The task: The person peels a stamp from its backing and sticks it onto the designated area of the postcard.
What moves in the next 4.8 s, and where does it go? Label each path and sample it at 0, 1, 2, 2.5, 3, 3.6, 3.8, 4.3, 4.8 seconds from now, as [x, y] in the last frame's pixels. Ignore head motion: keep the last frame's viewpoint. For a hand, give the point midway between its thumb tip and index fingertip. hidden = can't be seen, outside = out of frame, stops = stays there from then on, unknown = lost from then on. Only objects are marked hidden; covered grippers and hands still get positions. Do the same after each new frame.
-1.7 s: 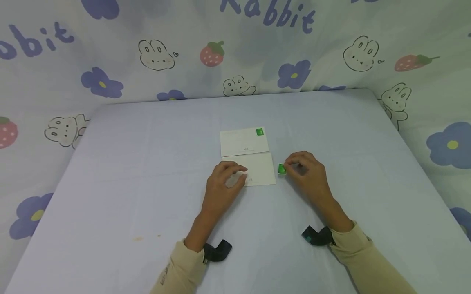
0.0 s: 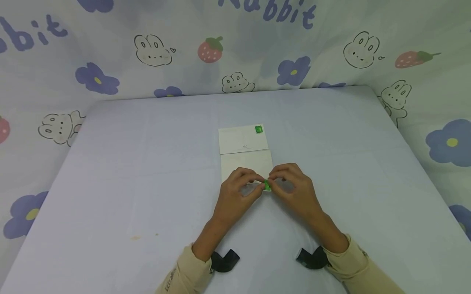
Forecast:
green postage stamp: [267, 185] [264, 180] stops

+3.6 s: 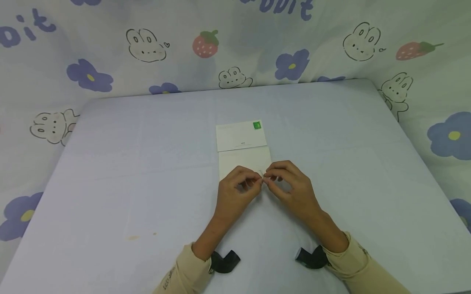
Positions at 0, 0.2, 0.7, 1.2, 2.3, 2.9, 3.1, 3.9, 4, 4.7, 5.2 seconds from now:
small white stamp backing paper: hidden hidden hidden [268, 174] [281, 163] [285, 156] [278, 160] hidden hidden hidden hidden
right hand: [258, 180] [258, 180] [260, 179] [263, 177] [278, 161] [282, 156] [283, 156] [257, 180] [257, 180] [261, 174] [261, 175]

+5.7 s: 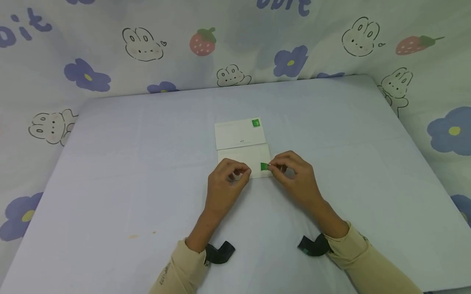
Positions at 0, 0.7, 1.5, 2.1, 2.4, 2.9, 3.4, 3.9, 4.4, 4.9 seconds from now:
green postage stamp: [265, 167] [267, 162] [270, 154] [270, 150] [269, 150] [266, 149] stops
left hand: [241, 172] [220, 164] [216, 165] stops
right hand: [262, 168] [265, 164] [267, 156] [267, 151] [266, 150] [263, 150] [261, 150] [260, 151] [260, 152] [264, 147]

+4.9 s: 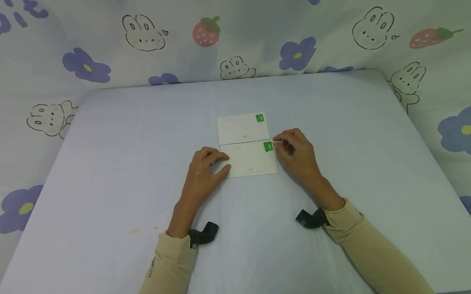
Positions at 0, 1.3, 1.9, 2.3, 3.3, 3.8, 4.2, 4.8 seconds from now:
left hand: [220, 164] [220, 164] [221, 165] [220, 165] [221, 164] [221, 164] [221, 164] [201, 153]
right hand: [269, 143] [261, 152] [266, 143] [264, 147] [272, 138] [264, 146] [263, 151] [290, 134]

